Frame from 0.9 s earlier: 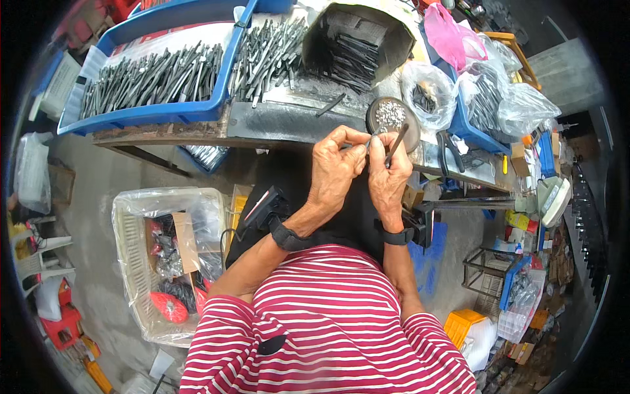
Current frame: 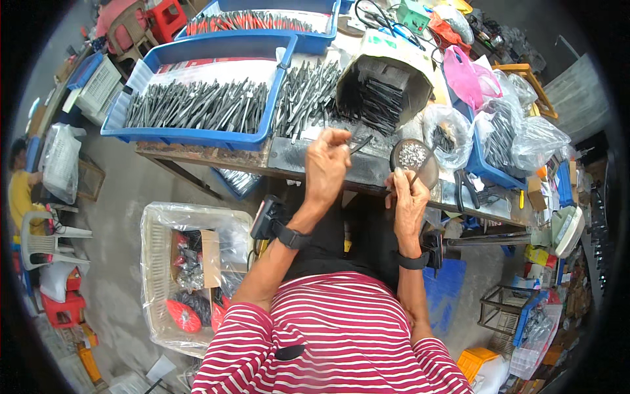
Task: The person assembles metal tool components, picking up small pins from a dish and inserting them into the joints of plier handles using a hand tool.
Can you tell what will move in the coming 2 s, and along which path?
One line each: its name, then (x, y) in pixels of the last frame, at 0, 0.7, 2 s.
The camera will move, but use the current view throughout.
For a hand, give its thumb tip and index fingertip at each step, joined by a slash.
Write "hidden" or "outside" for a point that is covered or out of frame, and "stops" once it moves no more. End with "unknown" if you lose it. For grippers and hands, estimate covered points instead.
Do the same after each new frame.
dark metal tweezers: (421, 166) (420, 176) (410, 172)
left hand: (348, 146)/(351, 137) (300, 105)/(307, 90) (357, 142)/(361, 133)
right hand: (400, 170)/(390, 180) (398, 186)/(392, 192) (409, 185)/(417, 173)

